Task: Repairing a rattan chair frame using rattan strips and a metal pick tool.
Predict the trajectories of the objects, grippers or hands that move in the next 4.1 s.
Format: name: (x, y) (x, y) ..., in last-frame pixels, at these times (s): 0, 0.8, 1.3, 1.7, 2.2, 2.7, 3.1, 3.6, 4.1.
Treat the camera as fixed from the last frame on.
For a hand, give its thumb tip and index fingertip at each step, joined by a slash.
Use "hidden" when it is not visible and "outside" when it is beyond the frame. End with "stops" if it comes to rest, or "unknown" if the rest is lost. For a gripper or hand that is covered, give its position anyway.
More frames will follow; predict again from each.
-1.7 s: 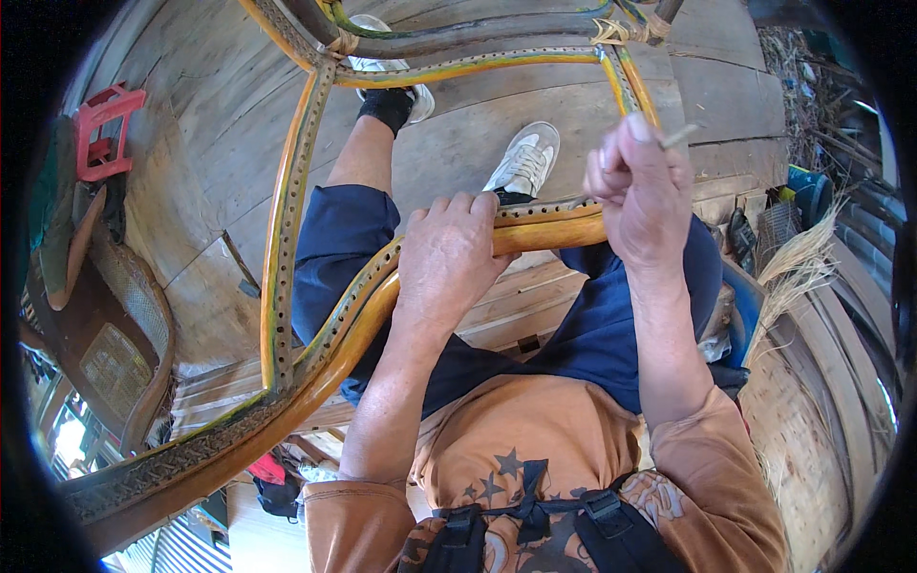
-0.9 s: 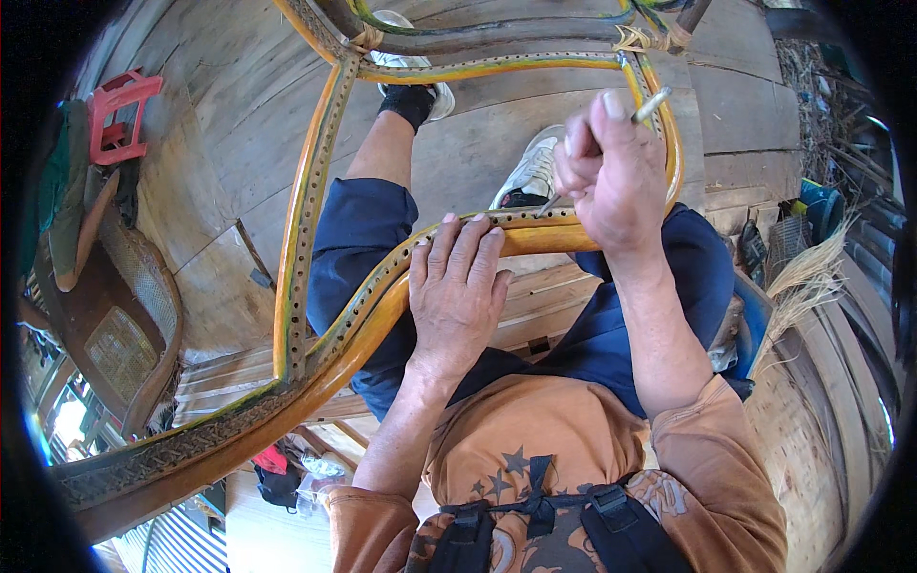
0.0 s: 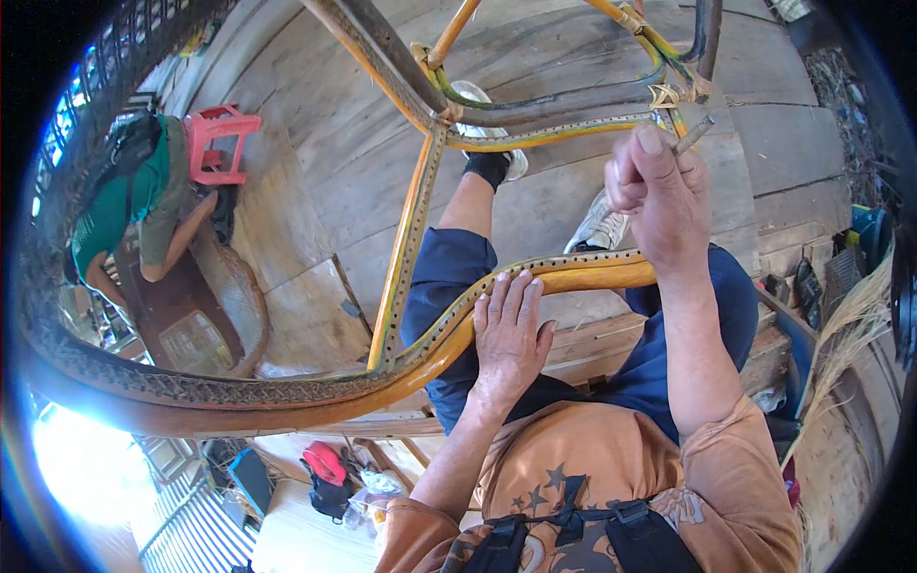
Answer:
rattan chair frame: (434, 143) (452, 132) (426, 143) stops
metal pick tool: (652, 169) (759, 188) (774, 190) (778, 194) (765, 191) (762, 187) (758, 186) stops
left hand: (549, 324)/(536, 281) (535, 269)/(514, 250) (484, 153)/(490, 157) (518, 142)/(523, 143) (518, 140)/(522, 141) (519, 143)/(522, 143) (520, 139)/(522, 140) stops
right hand: (644, 137)/(626, 185) (790, 150)/(759, 166) (815, 157)/(789, 175) (823, 166)/(799, 181) (810, 157)/(784, 174) (804, 152)/(780, 171) (799, 150)/(774, 170) (798, 151)/(774, 171) (795, 148)/(769, 166)

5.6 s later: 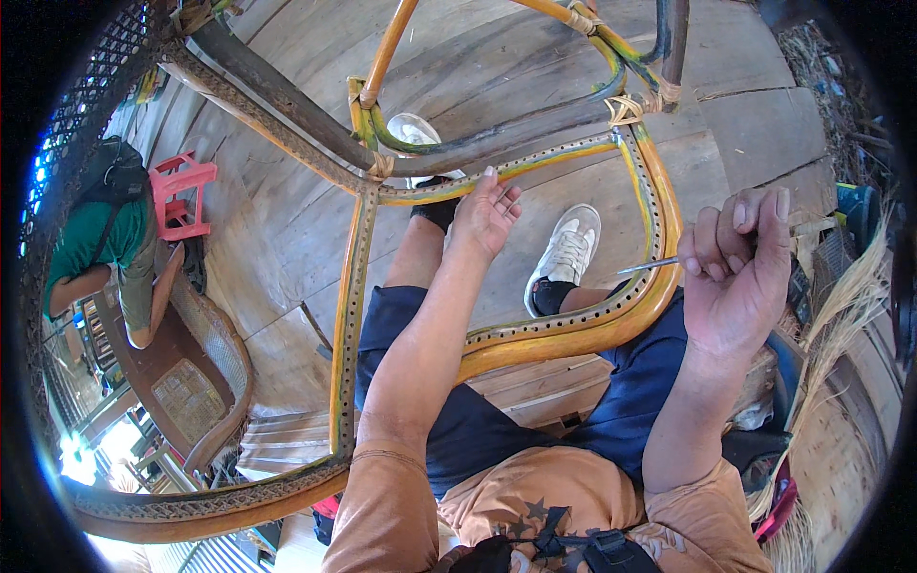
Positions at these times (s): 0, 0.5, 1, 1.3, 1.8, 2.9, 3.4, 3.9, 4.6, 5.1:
rattan chair frame: (368, 196) (367, 198) (370, 196) (370, 196) (369, 196) (365, 201) (366, 200) (371, 193) (375, 237) (307, 216)
metal pick tool: (724, 249) (725, 248) (712, 251) (714, 251) (712, 252) (659, 239) (666, 248) (679, 260) (781, 328) (743, 396)
left hand: (490, 170)/(498, 175) (481, 171)/(489, 178) (452, 182)/(458, 183) (452, 182)/(457, 184) (451, 182)/(458, 184) (448, 185)/(458, 189) (450, 183)/(458, 188) (494, 246)/(489, 242) (208, 522)/(190, 459) unknown
right hand: (785, 197)/(748, 226) (784, 195)/(750, 227) (781, 194)/(747, 223) (781, 194)/(748, 225) (778, 194)/(746, 227) (710, 196)/(676, 228) (732, 199)/(694, 232) (731, 193)/(700, 233) (840, 292)/(818, 312) (818, 350)/(797, 373)

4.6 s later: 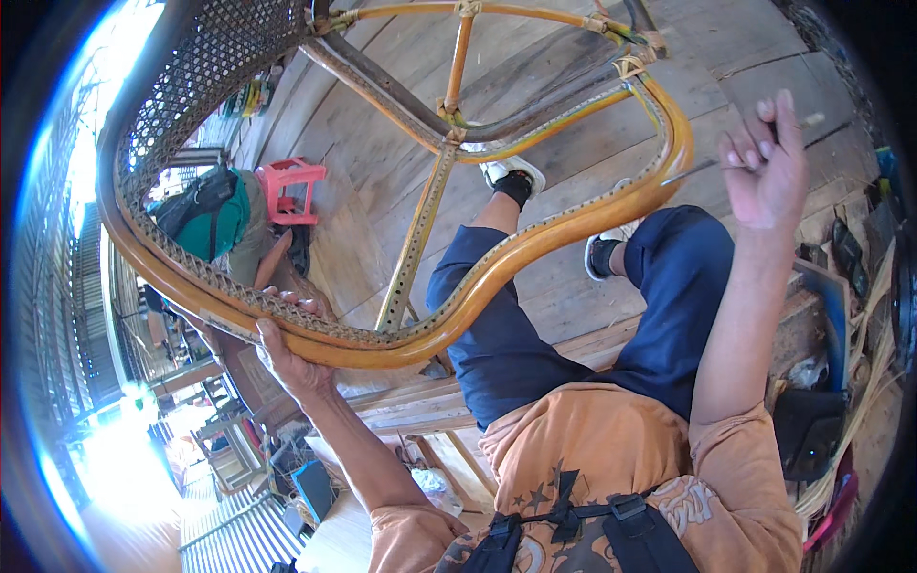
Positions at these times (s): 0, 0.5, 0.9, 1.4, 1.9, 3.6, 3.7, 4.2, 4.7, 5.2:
rattan chair frame: (447, 155) (403, 72) (377, 98) (332, 141) (346, 125) (357, 87) (347, 77) (288, 113) (233, 156) (363, 61)
metal pick tool: (745, 152) (747, 238) (680, 133) (615, 91) (586, 89) (583, 86) (584, 88) (627, 89) (636, 87) (655, 73)
right hand: (782, 100)/(766, 121) (809, 179)/(793, 201) (682, 81)/(674, 107) (595, 41)/(593, 54) (573, 34)/(566, 54) (556, 35)/(564, 58) (556, 38)/(565, 61) (601, 56)/(605, 70) (611, 56)/(613, 66) (642, 63)/(639, 62)

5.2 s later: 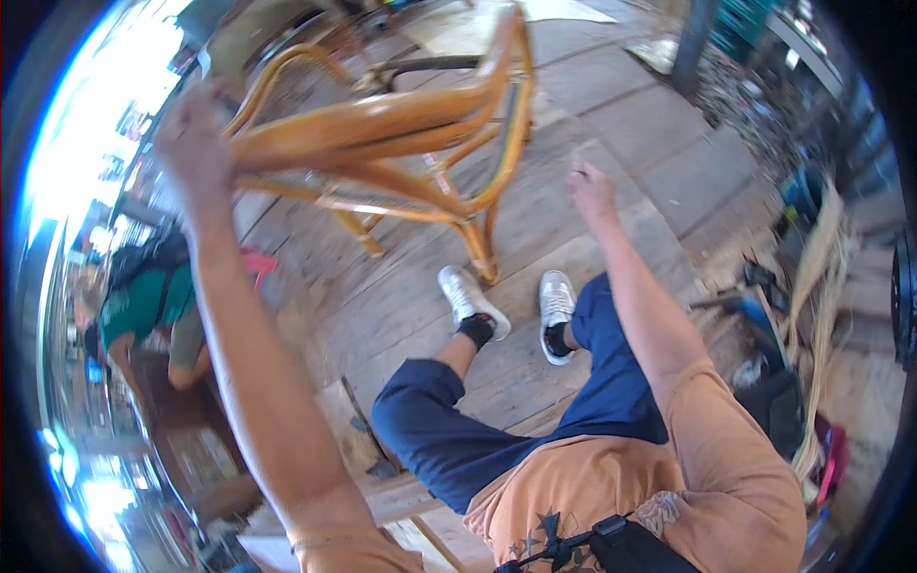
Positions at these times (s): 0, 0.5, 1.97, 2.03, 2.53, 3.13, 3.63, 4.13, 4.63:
rattan chair frame: (401, 150) (408, 138) (345, 173) (331, 180) (276, 219) (285, 162) (345, 228) (387, 287) (396, 287)
left hand: (200, 101)/(211, 87) (169, 123)/(172, 102) (197, 81)/(195, 108) (178, 81)/(192, 105) (138, 97)/(174, 108) (136, 178)/(151, 173) (521, 372)/(477, 341) (569, 404)/(555, 380) (583, 394)/(573, 376)
right hand: (570, 172)/(567, 172) (666, 235)/(665, 224) (528, 54)/(508, 20) (439, 55)/(420, 20) (311, 56)/(334, 45) (326, 18)/(336, 26) (606, 145)/(590, 138) (652, 245)/(639, 237) (648, 267)/(646, 262)

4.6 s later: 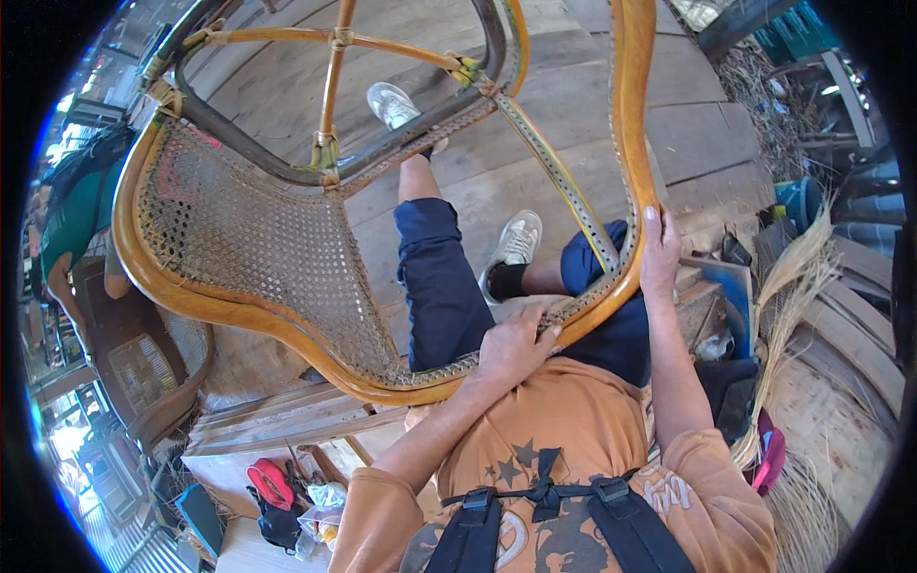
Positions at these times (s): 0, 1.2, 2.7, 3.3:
rattan chair frame: (351, 172) (382, 190) (464, 193) (466, 205)
left hand: (551, 329)/(542, 305) (599, 285)/(592, 274) (594, 269)/(589, 264) (587, 257)/(580, 255)
right hand: (651, 210)/(646, 203) (643, 204)/(640, 199) (676, 386)/(674, 381) (617, 409)/(623, 406)

